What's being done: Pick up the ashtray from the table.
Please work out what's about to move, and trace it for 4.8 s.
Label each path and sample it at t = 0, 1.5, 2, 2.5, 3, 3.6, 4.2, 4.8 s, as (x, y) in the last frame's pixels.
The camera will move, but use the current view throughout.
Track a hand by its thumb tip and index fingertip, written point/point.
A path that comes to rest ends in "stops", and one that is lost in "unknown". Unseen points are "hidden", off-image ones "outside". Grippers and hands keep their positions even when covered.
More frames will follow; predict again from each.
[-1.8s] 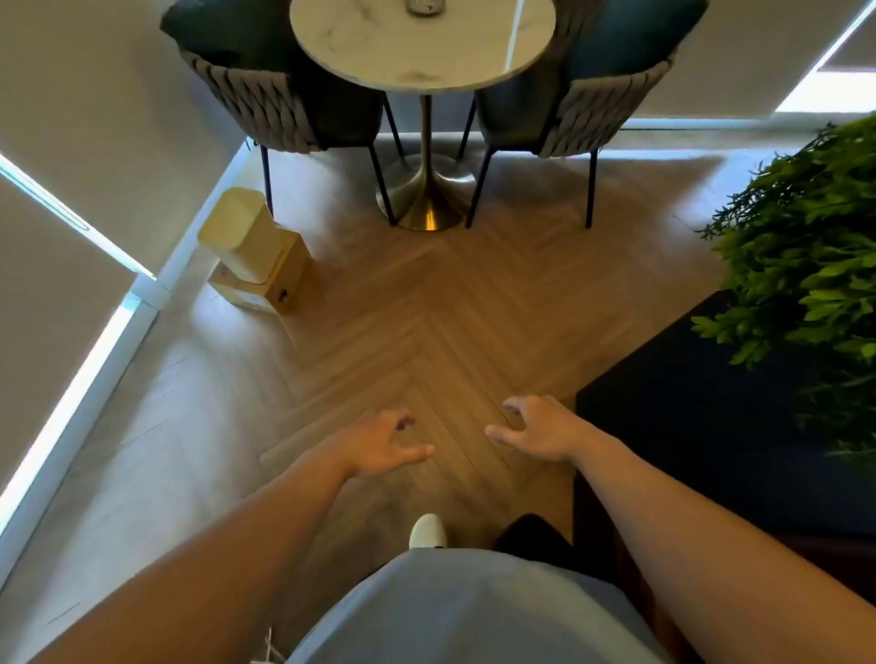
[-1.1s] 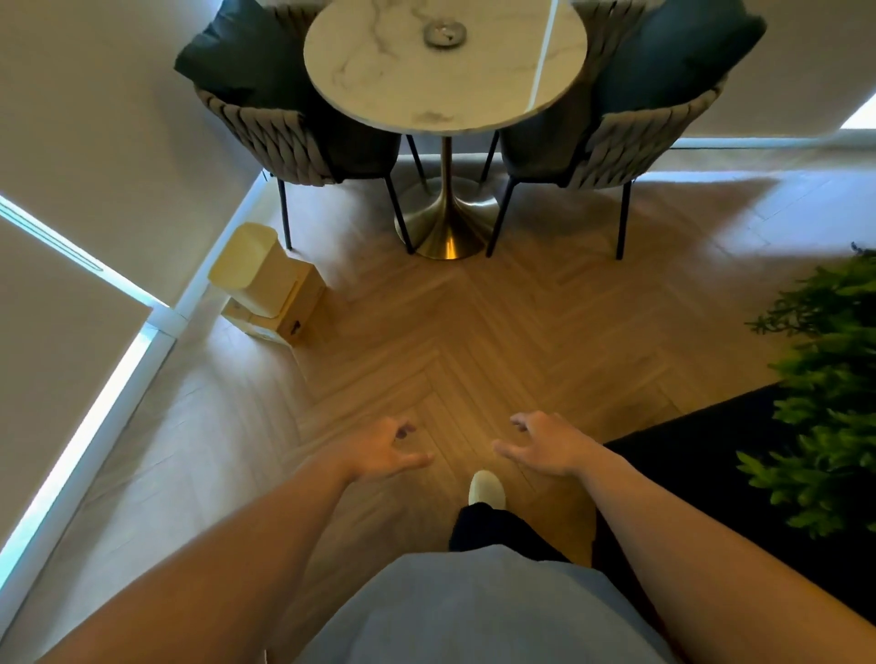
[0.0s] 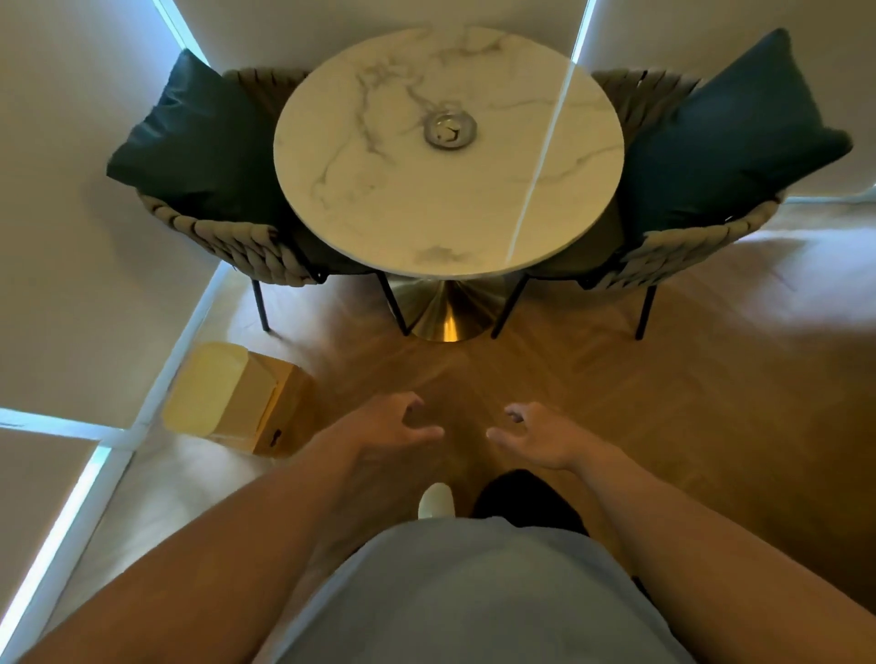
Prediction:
round metal ashtray: (450, 129) (450, 129) (450, 128) (450, 129) (451, 128) (448, 120) (441, 141) (455, 168)
left hand: (439, 432)/(424, 404) (434, 143)/(417, 119) (445, 134)/(428, 111) (448, 140)/(430, 113) (450, 134)/(429, 121) (447, 137)/(427, 115) (442, 163)/(415, 134) (460, 193)/(428, 163)
right hand: (485, 430)/(505, 405) (468, 135)/(485, 109) (460, 151)/(473, 113) (459, 151)/(472, 113) (459, 150)/(471, 116) (455, 140)/(467, 115) (456, 160)/(458, 130) (475, 189)/(471, 156)

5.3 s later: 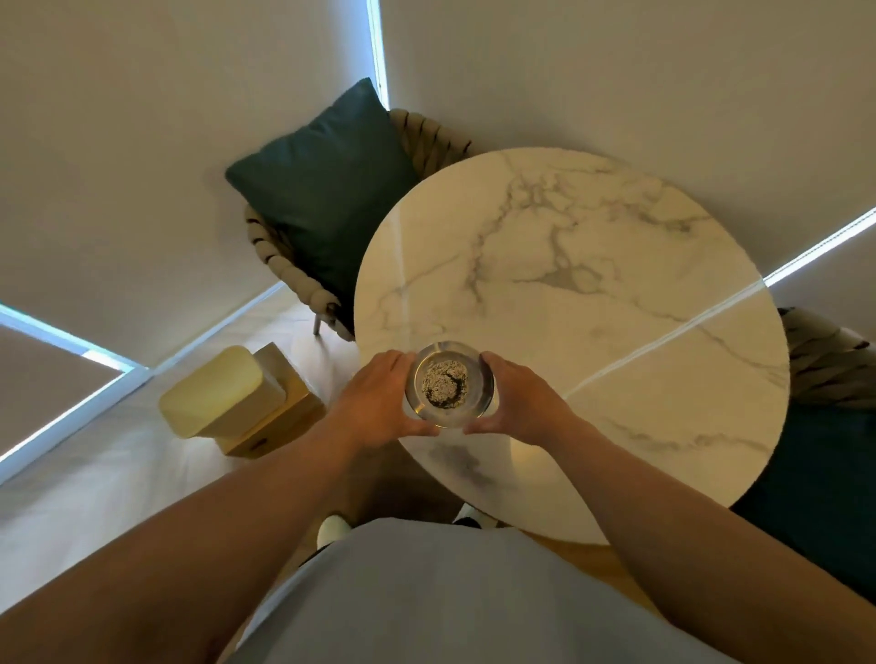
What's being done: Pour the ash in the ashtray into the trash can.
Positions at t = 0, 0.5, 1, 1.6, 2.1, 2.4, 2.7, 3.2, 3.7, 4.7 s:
round metal ashtray: (449, 385) (232, 423) (97, 466) (115, 394) (177, 392) (196, 385) (208, 381) (208, 375) (205, 376) (201, 385)
left hand: (444, 430)/(426, 361) (235, 472)/(208, 403) (111, 510)/(72, 459) (133, 419)/(95, 399) (180, 414)/(155, 388) (195, 408)/(175, 378) (202, 413)/(170, 378) stops
right hand: (460, 435)/(472, 373) (256, 462)/(257, 394) (133, 498)/(115, 433) (140, 416)/(129, 375) (200, 374)/(197, 371) (220, 372)/(220, 370) (226, 370)/(226, 366) (227, 372)/(225, 367) (227, 374)/(225, 371) (223, 383)/(219, 377)

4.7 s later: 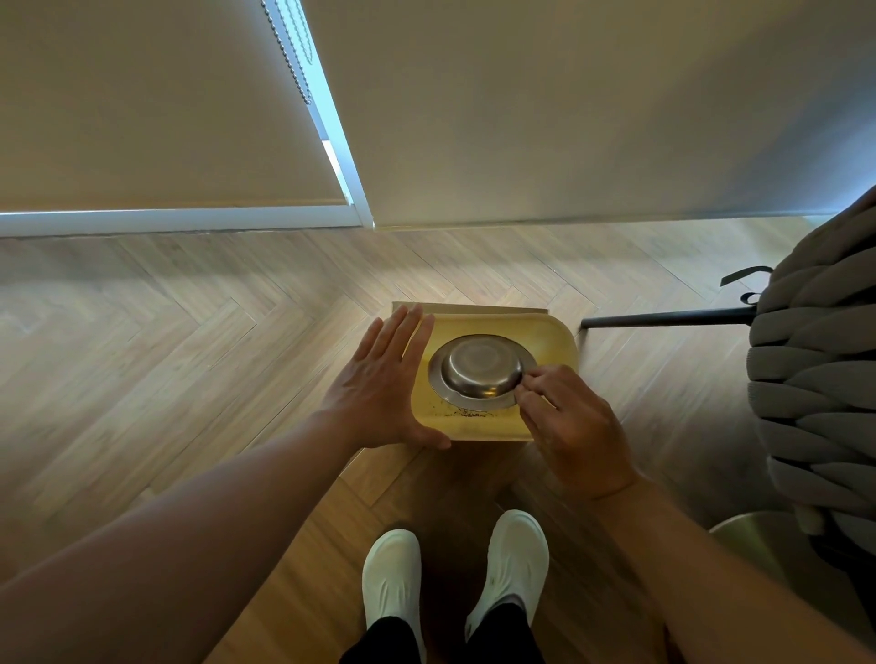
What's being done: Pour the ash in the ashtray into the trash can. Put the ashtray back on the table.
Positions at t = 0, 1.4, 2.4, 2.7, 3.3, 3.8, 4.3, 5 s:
round metal ashtray: (482, 371) (497, 374) (489, 373) (490, 373) (488, 374) (499, 369) (607, 384) hidden
left hand: (456, 442)/(430, 315) (462, 440)/(434, 318) (475, 437)/(447, 326) (475, 434)/(447, 328) (475, 431)/(447, 323) (496, 445)/(457, 317) (668, 604)/(494, 281) unknown
right hand: (520, 401)/(524, 384) (541, 386)/(536, 378) (532, 396)/(533, 382) (531, 397)/(535, 374) (509, 440)/(520, 345) (529, 430)/(531, 335) (687, 525)/(659, 292) unknown

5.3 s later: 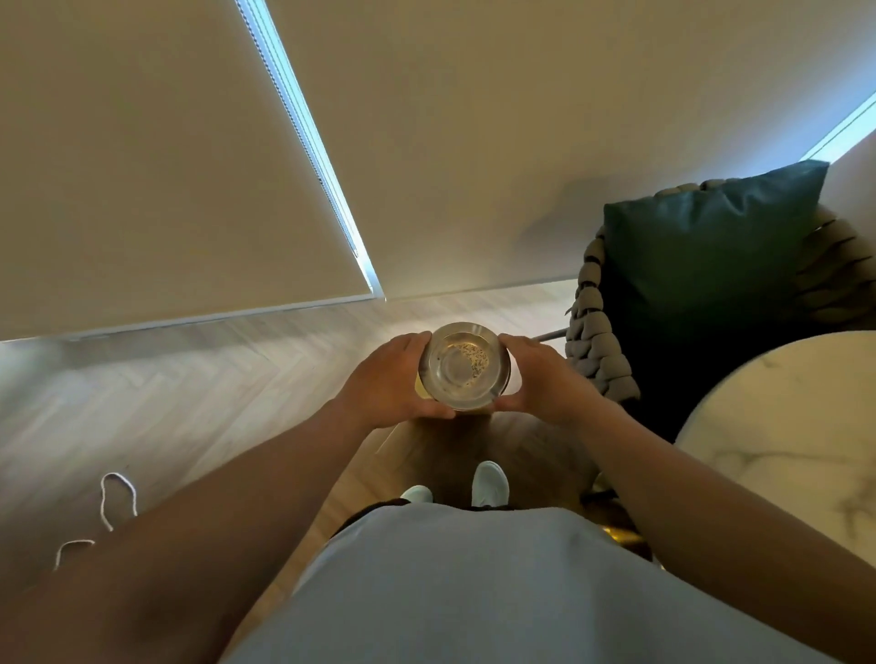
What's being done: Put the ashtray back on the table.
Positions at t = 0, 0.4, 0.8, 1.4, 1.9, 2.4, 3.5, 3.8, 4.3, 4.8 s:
round metal ashtray: (464, 366) (480, 410) (535, 529) outside outside outside outside outside outside outside
left hand: (459, 411)/(441, 339) (456, 454)/(477, 377) (493, 558)/(542, 488) outside outside outside outside outside outside outside
right hand: (481, 408)/(488, 352) (478, 453)/(510, 406) (510, 578)/(572, 536) outside outside outside outside outside outside outside

